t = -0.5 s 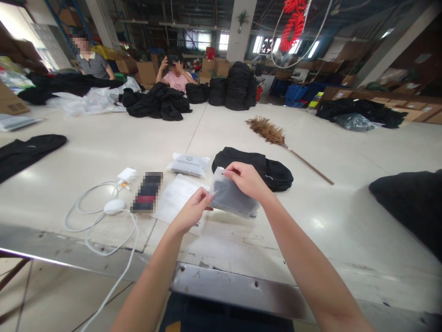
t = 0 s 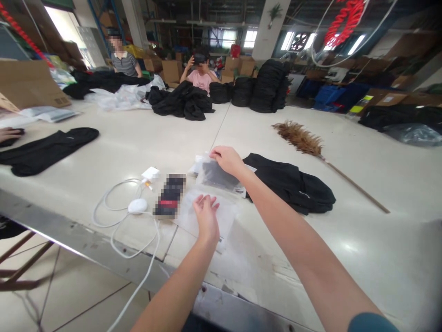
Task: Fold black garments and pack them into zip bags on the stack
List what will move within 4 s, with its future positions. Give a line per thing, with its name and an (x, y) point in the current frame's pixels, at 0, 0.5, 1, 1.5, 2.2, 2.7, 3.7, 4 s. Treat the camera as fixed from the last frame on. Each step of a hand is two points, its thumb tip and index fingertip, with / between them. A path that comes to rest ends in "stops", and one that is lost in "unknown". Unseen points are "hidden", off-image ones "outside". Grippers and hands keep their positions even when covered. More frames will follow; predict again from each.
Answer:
frosted zip bag with folded black garment: (220, 176) (207, 175) (211, 173) stops
empty frosted zip bag: (209, 219) (209, 219) (228, 232) (277, 248) (290, 255) (290, 260) (308, 282) (308, 282)
black garment: (289, 184) (289, 184) (289, 184) (289, 184) (289, 184) (286, 184) (323, 244) (318, 241)
left hand: (209, 196)/(204, 196) (235, 214)/(235, 211) (224, 199)/(227, 194) (233, 203)/(230, 192) (274, 234)/(277, 222) (275, 235)/(278, 221) (271, 241)/(279, 240) (281, 223)/(280, 220)
right hand: (211, 155)/(210, 159) (205, 160)/(205, 155) (233, 220)/(232, 207) (296, 244)/(293, 228) (301, 234)/(298, 228) (303, 193)/(297, 191) (347, 278)/(344, 268) (343, 250)/(342, 249)

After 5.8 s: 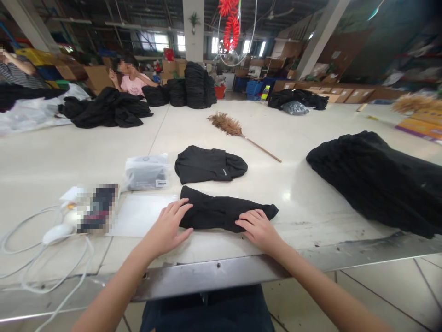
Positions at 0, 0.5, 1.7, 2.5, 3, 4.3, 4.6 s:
black garment: (222, 212) (223, 203) (230, 203) (219, 195) (217, 195) (222, 203) (233, 188)
left hand: (189, 226)/(194, 207) (199, 187)/(202, 184) (235, 222)/(236, 210) (199, 196)/(195, 190) (198, 178)/(193, 172) (207, 226)/(208, 211) (247, 234)/(218, 190)
right hand: (241, 226)/(235, 225) (246, 185)/(242, 184) (244, 236)/(241, 227) (245, 184)/(241, 186) (238, 180)/(236, 183) (257, 182)/(249, 180) (256, 158)/(248, 155)

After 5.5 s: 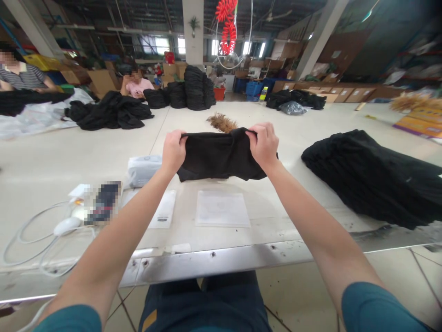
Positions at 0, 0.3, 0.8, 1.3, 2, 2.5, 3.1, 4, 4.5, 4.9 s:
black garment: (220, 155) (215, 185) (212, 208) (220, 201) (218, 182) (212, 211) (219, 195) (217, 203) (215, 195) (215, 197)
left hand: (185, 138)/(188, 137) (176, 184)/(180, 180) (174, 220)/(170, 209) (202, 179)/(198, 165) (200, 181)/(200, 180) (174, 225)/(184, 223) (188, 195)/(194, 189) (205, 203)/(211, 195) (213, 202)/(204, 186) (215, 208)/(216, 193)
right hand: (248, 133)/(249, 132) (247, 195)/(242, 196) (244, 219)/(241, 217) (231, 188)/(234, 190) (238, 185)/(239, 184) (239, 228)/(230, 226) (250, 199)/(241, 199) (254, 190)/(256, 189) (257, 185)/(260, 186) (255, 181)/(259, 181)

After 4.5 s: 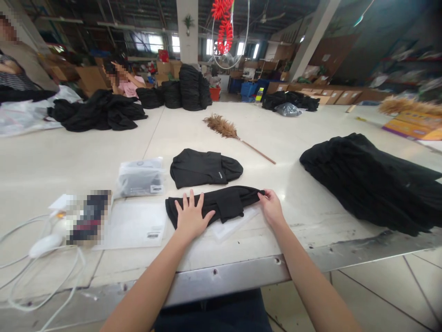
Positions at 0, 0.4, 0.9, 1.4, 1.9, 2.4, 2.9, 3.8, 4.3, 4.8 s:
black garment: (215, 203) (215, 206) (187, 217) (189, 216) (189, 211) (189, 209) (185, 210) stops
left hand: (213, 211)/(202, 193) (215, 218)/(215, 202) (165, 202)/(172, 200) (184, 215)/(187, 204) (168, 211)/(174, 205) (172, 214)/(177, 211) (177, 207)/(176, 201) (176, 208)/(166, 193) (161, 211)/(161, 193) (168, 206)/(162, 191)
right hand: (258, 192)/(261, 192) (257, 188)/(261, 188) (184, 200)/(180, 192) (194, 224)/(191, 211) (206, 235)/(200, 224) (201, 229)/(197, 205) (190, 217)/(193, 202) (189, 197)/(190, 200) (180, 218)/(182, 217) (179, 214)/(182, 205)

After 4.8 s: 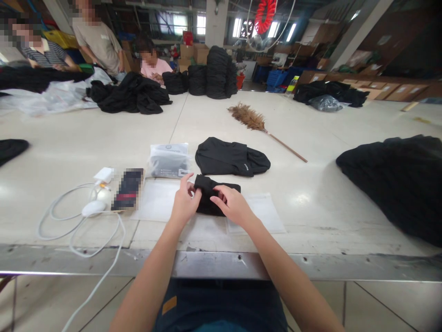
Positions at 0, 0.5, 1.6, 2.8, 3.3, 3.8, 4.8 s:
black garment: (213, 196) (238, 185) (241, 197) (239, 203) (243, 201) (229, 195) (224, 198)
left hand: (199, 190)/(194, 174) (223, 208)/(220, 187) (217, 190)/(218, 185) (204, 189)/(202, 174) (260, 222)/(254, 201) unknown
right hand: (210, 198)/(212, 191) (258, 170)/(263, 163) (275, 203)/(266, 197) (281, 198)/(284, 199) (278, 188)/(287, 183) (210, 186)/(206, 182) (248, 217)/(237, 195)

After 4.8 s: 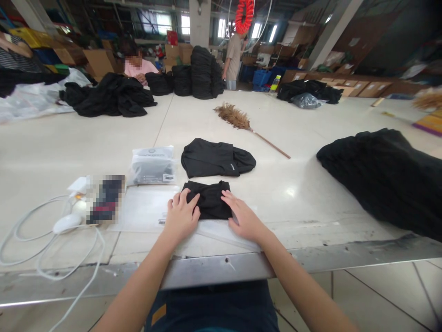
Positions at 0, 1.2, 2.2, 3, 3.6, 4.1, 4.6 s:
empty frosted zip bag: (224, 232) (224, 232) (224, 232) (224, 232) (224, 232) (247, 233) (229, 213)
black garment: (209, 200) (194, 216) (209, 207) (217, 209) (216, 210) (213, 187) (255, 185)
right hand: (233, 218)/(221, 197) (209, 238)/(207, 223) (222, 230)/(215, 225) (224, 200)/(226, 203) (217, 211)/(219, 203) (219, 201)/(214, 188) (262, 193)/(259, 184)

